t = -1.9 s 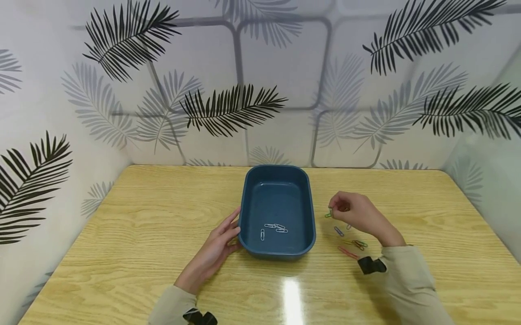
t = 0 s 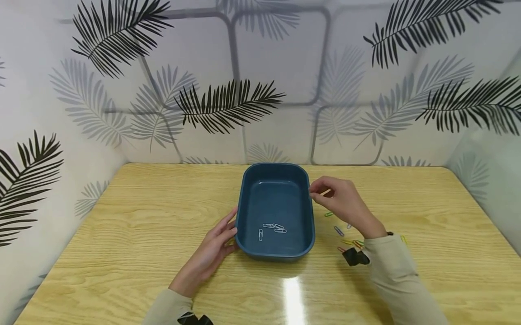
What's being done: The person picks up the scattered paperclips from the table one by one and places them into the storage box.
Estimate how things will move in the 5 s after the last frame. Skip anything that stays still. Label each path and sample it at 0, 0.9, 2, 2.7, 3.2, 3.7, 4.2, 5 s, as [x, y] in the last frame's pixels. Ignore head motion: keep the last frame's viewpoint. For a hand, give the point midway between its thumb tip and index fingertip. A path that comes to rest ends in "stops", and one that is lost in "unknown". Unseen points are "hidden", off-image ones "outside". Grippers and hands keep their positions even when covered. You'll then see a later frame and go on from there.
green paperclip: [310, 196] [307, 197] [259, 207] stops
right hand: [308, 191] [306, 194] [310, 191] [322, 196] [323, 205] [324, 212] stops

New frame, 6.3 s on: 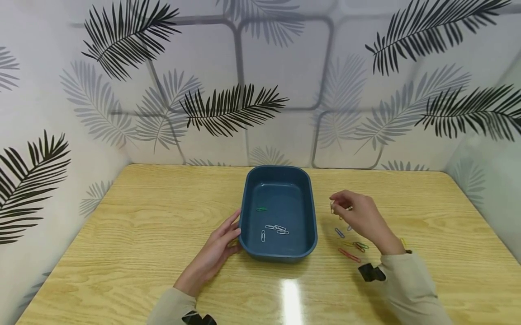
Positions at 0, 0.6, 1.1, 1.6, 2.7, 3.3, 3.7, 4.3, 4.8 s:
green paperclip: [332, 209] [323, 213] [313, 215] [311, 217] [282, 236] stops
right hand: [327, 200] [318, 206] [311, 211] [308, 212] [335, 192] [344, 196] [344, 203] stops

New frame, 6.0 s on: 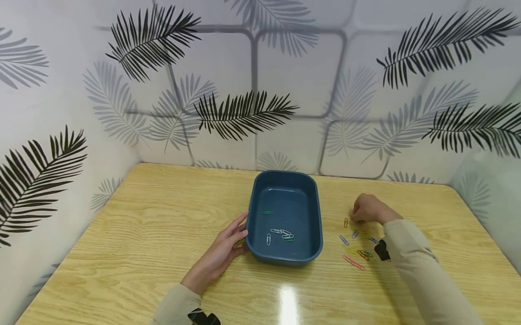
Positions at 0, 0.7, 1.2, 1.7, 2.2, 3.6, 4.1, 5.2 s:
green paperclip: [353, 218] [351, 214] [346, 214] [342, 214] [339, 216] [320, 226] [317, 228] [275, 246]
right hand: [348, 215] [347, 212] [343, 210] [337, 207] [335, 209] [318, 220] stops

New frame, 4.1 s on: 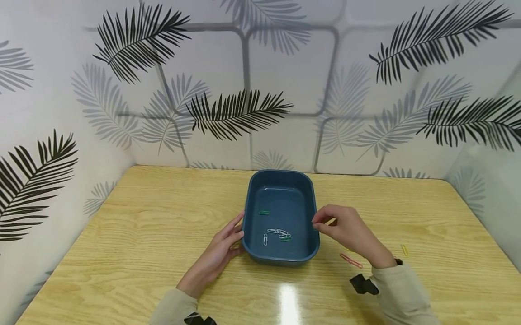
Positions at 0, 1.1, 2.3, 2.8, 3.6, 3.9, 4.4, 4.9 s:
green paperclip: [313, 227] [271, 246] stops
green paperclip: [365, 251] [365, 251] [365, 251] [365, 251] [363, 249] [361, 249] [359, 242] [361, 237]
right hand: [312, 220] [312, 219] [362, 221] [360, 230] [355, 241] [354, 242] [359, 236] [357, 232]

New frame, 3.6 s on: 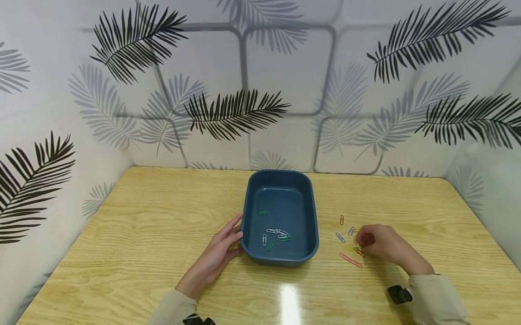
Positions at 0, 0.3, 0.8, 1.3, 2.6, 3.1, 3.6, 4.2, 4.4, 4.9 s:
green paperclip: [362, 248] [361, 248] [358, 241] [360, 236] [348, 206] [335, 199] [322, 201] [315, 203] stops
right hand: [354, 240] [353, 241] [359, 235] [356, 231] [342, 200] [332, 194] [321, 195] [312, 198] stops

